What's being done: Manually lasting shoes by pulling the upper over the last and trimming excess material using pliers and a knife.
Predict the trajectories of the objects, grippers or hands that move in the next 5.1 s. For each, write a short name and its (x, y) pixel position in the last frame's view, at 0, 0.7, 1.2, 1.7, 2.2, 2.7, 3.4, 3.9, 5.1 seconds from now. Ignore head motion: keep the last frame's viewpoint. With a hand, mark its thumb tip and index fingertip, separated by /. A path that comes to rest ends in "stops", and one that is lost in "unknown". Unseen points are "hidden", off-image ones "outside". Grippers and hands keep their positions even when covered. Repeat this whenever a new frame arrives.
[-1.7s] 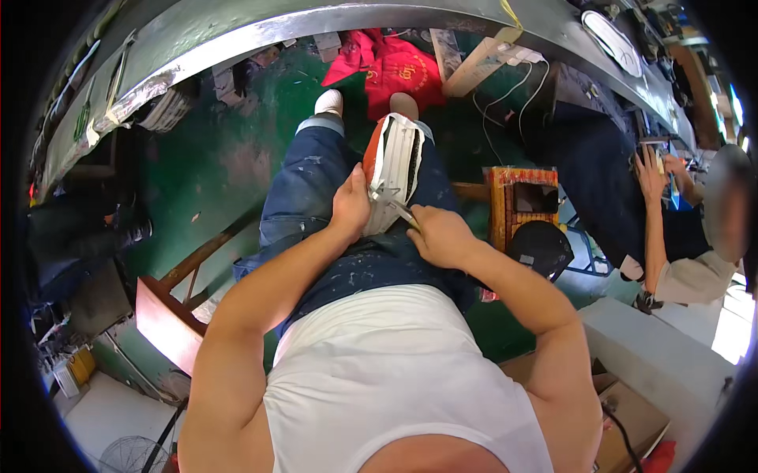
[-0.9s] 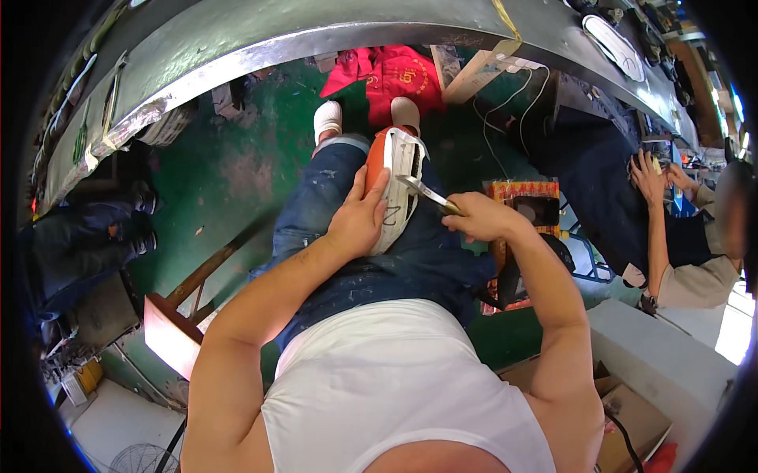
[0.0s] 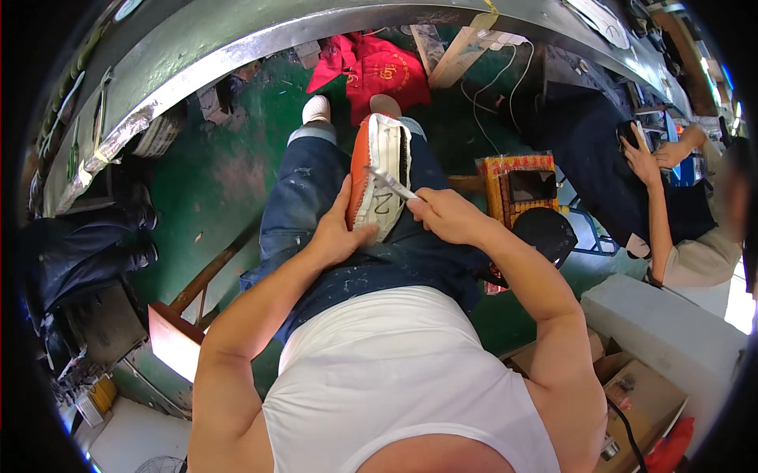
orange leather shoe on a green last: (380, 175) (376, 182) (385, 191) (382, 192) stops
metal lasting pliers: (399, 189) (491, 137) (414, 203) (401, 200) (415, 195) (419, 205) (402, 167) (419, 222) (455, 157)
left hand: (370, 222)/(346, 180) (413, 120)/(402, 109) (358, 196)/(358, 202) (356, 178)/(376, 172) (377, 189)/(366, 160) (374, 189)/(384, 159) (373, 191)/(350, 154) (383, 190)/(379, 166) (375, 224)/(357, 182)
right hand: (411, 203)/(418, 212) (484, 161)/(467, 152) (429, 232)/(429, 224) (415, 222)/(425, 214) (426, 204)/(426, 188) (422, 216)/(408, 225) (410, 173)/(414, 187) (428, 242)/(438, 242) (443, 177)/(435, 186)

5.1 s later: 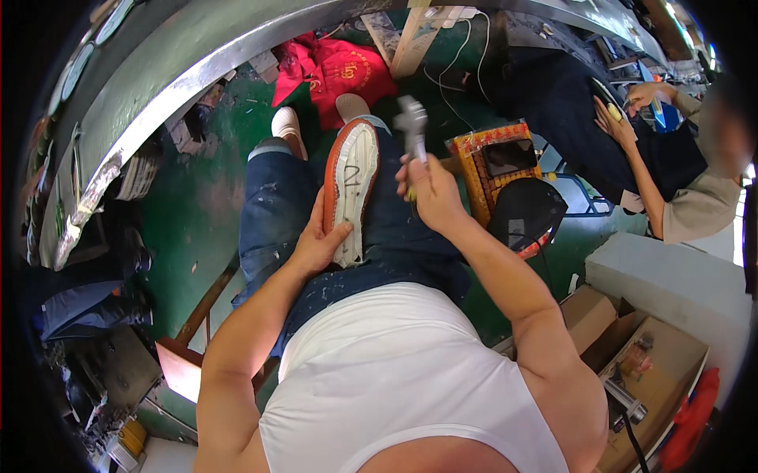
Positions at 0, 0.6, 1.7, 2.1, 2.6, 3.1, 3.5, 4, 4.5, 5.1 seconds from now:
orange leather shoe on a green last: (349, 189) (287, 117) (297, 19) outside outside (273, 12) (250, 59) (264, 57) (229, 56) outside
metal lasting pliers: (415, 142) (405, 172) (402, 217) stops
left hand: (350, 224)/(327, 186) (233, 137)/(289, 116) (200, 3)/outside outside outside outside (183, 67)/(231, 36) (220, 74)/(259, 49) (183, 71)/(233, 40) (178, 1)/outside
right hand: (407, 165)/(402, 176) (409, 182)/(408, 198) (291, 72)/outside (275, 9)/outside (243, 26)/outside (221, 63)/outside (278, 178)/(283, 50) (390, 176)/(393, 148) (401, 72)/(407, 52) outside

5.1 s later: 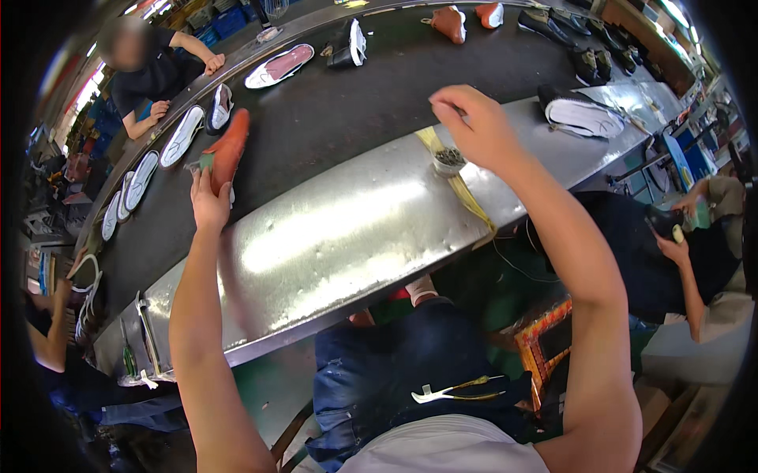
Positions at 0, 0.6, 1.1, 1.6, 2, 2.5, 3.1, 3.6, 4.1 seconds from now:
orange leather shoe on a green last: (225, 154) (253, 146) (253, 145) (259, 157) (259, 157) (259, 157) (259, 157) hidden hidden
metal lasting pliers: (455, 391) (455, 391) (455, 391) (455, 391) (455, 391) (455, 391) (427, 371) (399, 350) (407, 360)
black shoe on an olive last: (346, 45) (359, 40) (324, 69) (294, 331) (389, 431) (381, 439) (387, 425) stops
left hand: (223, 184)/(205, 165) (245, 189)/(238, 160) (249, 185)/(226, 159) (301, 330)/(209, 324) (391, 456)/(381, 387) (376, 412)/(343, 373) (359, 390)/(356, 360) (357, 382)/(347, 361) (359, 389)/(352, 365)
right hand: (439, 108)/(437, 100) (370, 52)/(382, 60) (334, 53)/(339, 60) (405, 194)/(384, 214) (406, 391)/(392, 331) (455, 426)/(444, 398) (431, 433)/(424, 423) (404, 401)/(411, 391) (423, 404)/(426, 394)

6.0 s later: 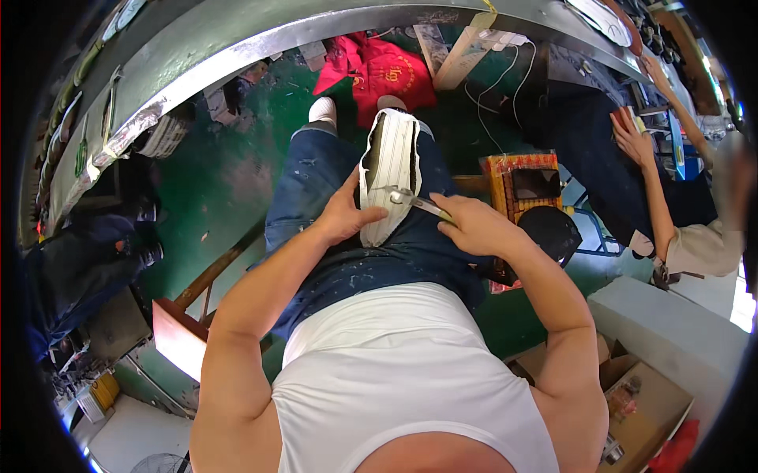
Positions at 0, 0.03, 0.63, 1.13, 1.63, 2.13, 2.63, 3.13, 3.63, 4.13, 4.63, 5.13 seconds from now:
metal lasting pliers: (422, 205) (416, 206) (384, 212) (393, 164) (408, 139) (388, 144) (386, 189) (450, 179) (426, 193) (418, 176) (391, 175) (395, 152)
black shoe on an olive last: (390, 176) (390, 178) (390, 170) (392, 171) (386, 170) (384, 173) (389, 177) (371, 137) (381, 176) (393, 177) (378, 176) (378, 175)
left hand: (384, 212)/(369, 167) (383, 214)/(368, 168) (348, 171)/(356, 163) (372, 182)/(362, 157) (377, 182)/(377, 150) (382, 199)/(377, 162) (377, 218)/(356, 174) (366, 151)/(353, 94) (370, 188)/(364, 162) (376, 185)/(374, 180) (359, 153)/(369, 139) (369, 151)/(370, 139)
right hand: (442, 220)/(441, 204) (441, 223)/(438, 203) (404, 233)/(413, 222) (433, 182)/(431, 164) (431, 168)/(438, 167) (408, 165)/(422, 166) (409, 209)/(423, 210) (448, 213)/(446, 196) (436, 223)/(432, 205) (431, 206)/(437, 208) (403, 211)/(411, 207) (404, 196)/(411, 203)

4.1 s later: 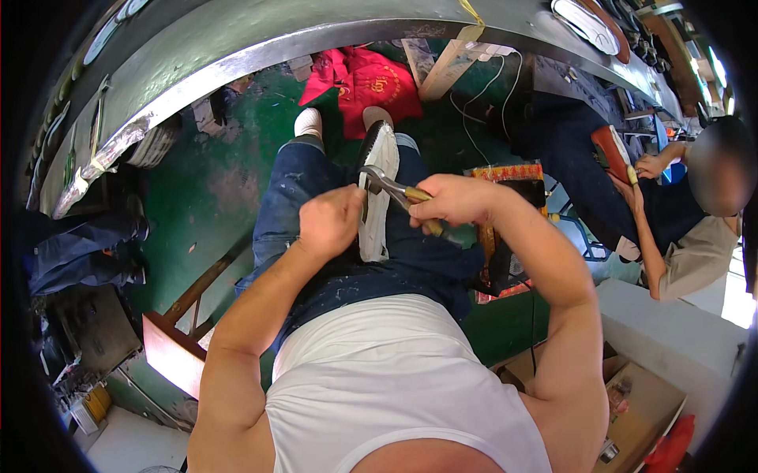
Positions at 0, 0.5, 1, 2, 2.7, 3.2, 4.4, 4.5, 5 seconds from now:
metal lasting pliers: (400, 194) (380, 198) (384, 180) (382, 161) (380, 209) (378, 218) (400, 219) (413, 211) (403, 201)
black shoe on an olive last: (377, 190) (362, 189) (362, 189) (364, 196) stops
left hand: (360, 198)/(357, 194) (342, 168)/(352, 153) (352, 165)/(354, 152) (365, 169)/(360, 164) (368, 170)/(361, 164) (358, 167)/(360, 163) (356, 187)/(348, 172) (358, 185)/(350, 173) (365, 185)/(356, 177)
right hand: (415, 220)/(420, 221) (387, 224)/(395, 220) (387, 209)/(394, 216) (395, 176)/(414, 186) (412, 219)/(399, 184) (388, 235)/(392, 224) (408, 239)/(405, 245) (415, 227)/(414, 237) (412, 212)/(428, 229)

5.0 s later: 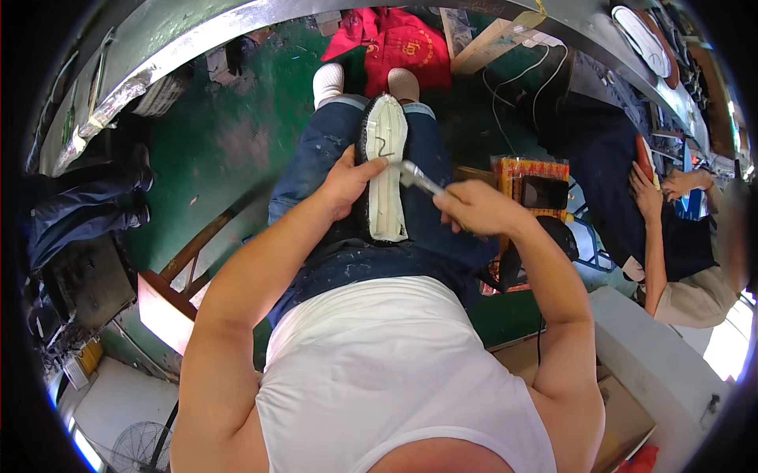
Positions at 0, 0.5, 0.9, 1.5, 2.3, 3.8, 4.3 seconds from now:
metal lasting pliers: (426, 183) (411, 220) (418, 218) (438, 188) (411, 227) stops
black shoe on an olive last: (383, 169) (381, 170) (377, 169) (373, 158) (380, 164) (386, 154) (399, 160)
left hand: (387, 159)/(377, 146) (384, 161)/(374, 150) (375, 199)/(341, 156) (373, 147)/(355, 144) (341, 121)/(395, 136) (336, 107)/(394, 115) (339, 129)/(365, 125)
right hand: (435, 197)/(448, 215) (425, 235)/(437, 229) (430, 232)/(442, 239) (441, 195)/(433, 213) (397, 227)/(417, 160) (418, 176)/(416, 142) (390, 213)/(413, 139)

